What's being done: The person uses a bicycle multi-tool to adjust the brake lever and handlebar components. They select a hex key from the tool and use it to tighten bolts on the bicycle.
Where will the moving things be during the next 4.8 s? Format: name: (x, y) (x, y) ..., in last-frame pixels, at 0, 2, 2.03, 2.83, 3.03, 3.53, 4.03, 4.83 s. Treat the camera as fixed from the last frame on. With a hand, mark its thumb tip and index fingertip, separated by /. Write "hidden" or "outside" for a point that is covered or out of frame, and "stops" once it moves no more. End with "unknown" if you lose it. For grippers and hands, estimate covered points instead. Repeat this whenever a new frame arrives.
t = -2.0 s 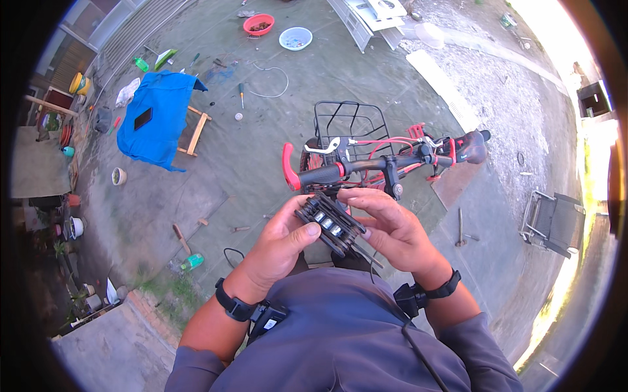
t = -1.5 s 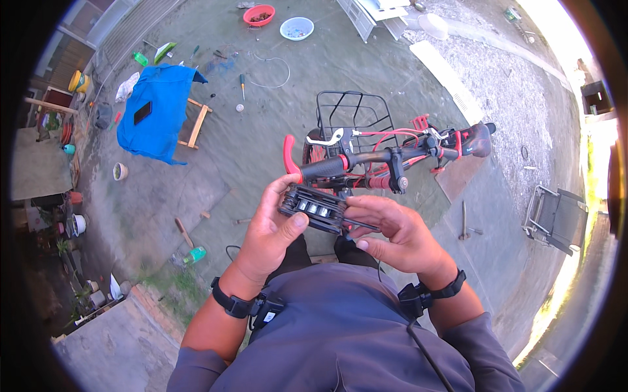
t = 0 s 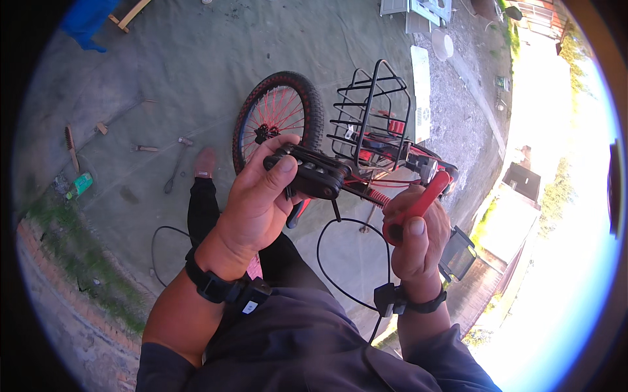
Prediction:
black folding bicycle multi-tool: (309, 172) (284, 188) (281, 187) (281, 186) (276, 186) (292, 194) (296, 189) (308, 193)
left hand: (282, 157)/(298, 137) (273, 151)/(308, 173) (271, 151)/(305, 173) (260, 147)/(295, 170) (265, 148)/(297, 163) (282, 160)/(294, 164) (300, 195)/(291, 173) (306, 203)/(300, 168)
right hand: (406, 216)/(392, 222) (398, 234)/(426, 216) (398, 234)/(426, 217) (340, 258)/(374, 202) (334, 251)/(371, 208) (344, 239)/(379, 220) (339, 250)/(367, 227) (342, 257)/(370, 226)

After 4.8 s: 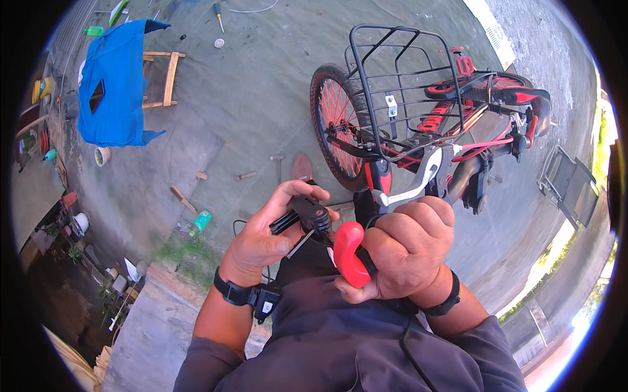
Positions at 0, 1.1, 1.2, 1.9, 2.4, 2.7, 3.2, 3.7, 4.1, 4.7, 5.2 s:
black folding bicycle multi-tool: (309, 216) (319, 219) (320, 220) (320, 222) (333, 228) (335, 229) (321, 223) (328, 226) (322, 226) (318, 232) (315, 236)
left hand: (288, 234)/(311, 188) (308, 237)/(331, 189) (306, 229)/(336, 189) (316, 258)/(332, 175) (326, 196)/(347, 221) (329, 194)/(342, 216) (301, 229)/(326, 189) (313, 257)/(351, 215) (317, 257)/(342, 204) (312, 260)/(334, 211) (318, 270)/(330, 215)
right hand: (333, 274)/(374, 238) (347, 275)/(387, 233) (348, 276)/(388, 234) (359, 284)/(399, 234) (363, 284)/(403, 237) (366, 288)/(403, 236) (363, 288)/(402, 237) (365, 281)/(401, 240) (362, 284)/(398, 236) (353, 275)/(389, 240) (349, 271)/(384, 237)

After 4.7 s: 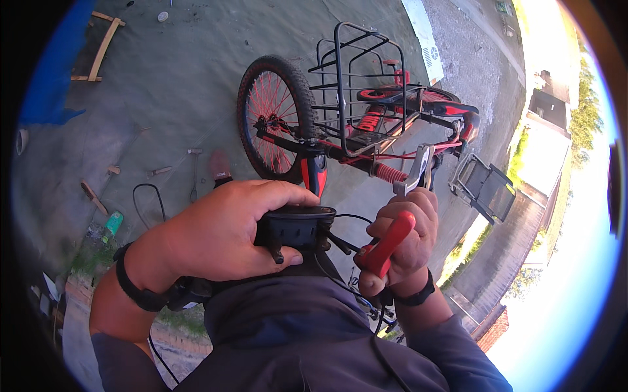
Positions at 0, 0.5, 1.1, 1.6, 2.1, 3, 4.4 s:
black folding bicycle multi-tool: (296, 228) (295, 233) (296, 230) (304, 235) (311, 231) (270, 225) (290, 221)
left hand: (293, 261)/(313, 204) (305, 272)/(307, 208) (302, 249)/(307, 205) (352, 237)/(293, 230) (330, 238)/(313, 220) (271, 234)/(273, 201) (308, 225)/(304, 201)

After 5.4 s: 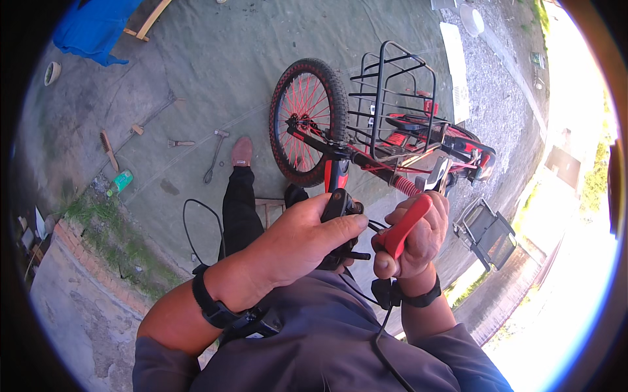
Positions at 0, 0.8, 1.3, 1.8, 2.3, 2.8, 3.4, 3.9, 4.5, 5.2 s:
black folding bicycle multi-tool: (339, 229) (333, 237) (338, 232) (337, 228) (330, 235) (319, 232) (325, 230) (330, 230) (330, 217) (317, 229)
left hand: (359, 216)/(363, 217) (354, 213)/(361, 208) (345, 257)/(360, 199) (342, 250)/(358, 197) (345, 211)/(357, 207) (338, 209)/(351, 212) (349, 219)/(356, 212) (337, 266)/(351, 208) (334, 238)/(349, 196) (336, 202)/(353, 212)
right hand: (364, 254)/(393, 219) (364, 268)/(394, 219) (378, 275)/(395, 223) (375, 273)/(394, 223) (372, 269)/(394, 227) (368, 272)/(393, 218) (366, 272)/(389, 226) (364, 274)/(387, 232) (368, 272)/(392, 224) (368, 272)/(393, 222)

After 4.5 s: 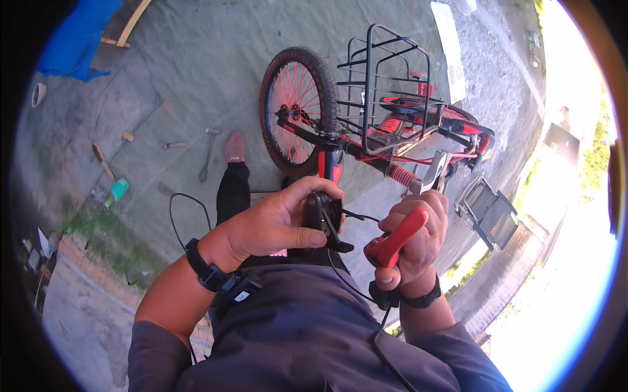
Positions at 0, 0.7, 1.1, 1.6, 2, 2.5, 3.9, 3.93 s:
black folding bicycle multi-tool: (322, 220) (308, 236) (306, 228) (308, 240) (310, 237) (314, 238) stops
left hand: (326, 242)/(341, 194) (323, 212)/(346, 213) (320, 201)/(350, 207) (320, 210)/(348, 221) (335, 204)/(356, 219) (336, 206)/(357, 224) (336, 253)/(351, 215) (334, 258)/(350, 216)
right hand: (363, 278)/(387, 224) (363, 277)/(389, 222) (364, 279)/(390, 225) (363, 279)/(390, 224) (366, 279)/(389, 224) (367, 280)/(390, 226) (369, 288)/(390, 230) (368, 289)/(389, 232)

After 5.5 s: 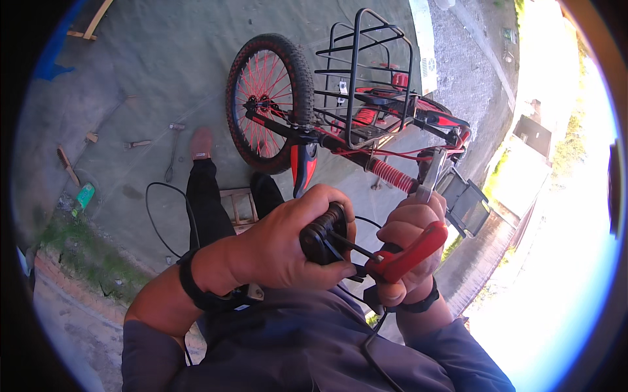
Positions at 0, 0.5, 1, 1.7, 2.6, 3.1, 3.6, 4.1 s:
black folding bicycle multi-tool: (325, 235) (326, 230) (319, 229) (318, 229) (317, 235) (313, 228) (295, 239) (305, 240)
left hand: (344, 273)/(351, 215) (341, 269)/(353, 210) (325, 254)/(340, 211) (315, 251)/(335, 218) (339, 230)/(340, 209) (315, 234)/(330, 206) (316, 274)/(320, 238) (320, 277)/(335, 244)
right hand: (373, 305)/(384, 235) (381, 285)/(382, 238) (371, 291)/(380, 241) (370, 295)/(382, 238) (364, 294)/(381, 239) (362, 286)/(384, 234) (349, 272)/(381, 230) (358, 269)/(377, 247)

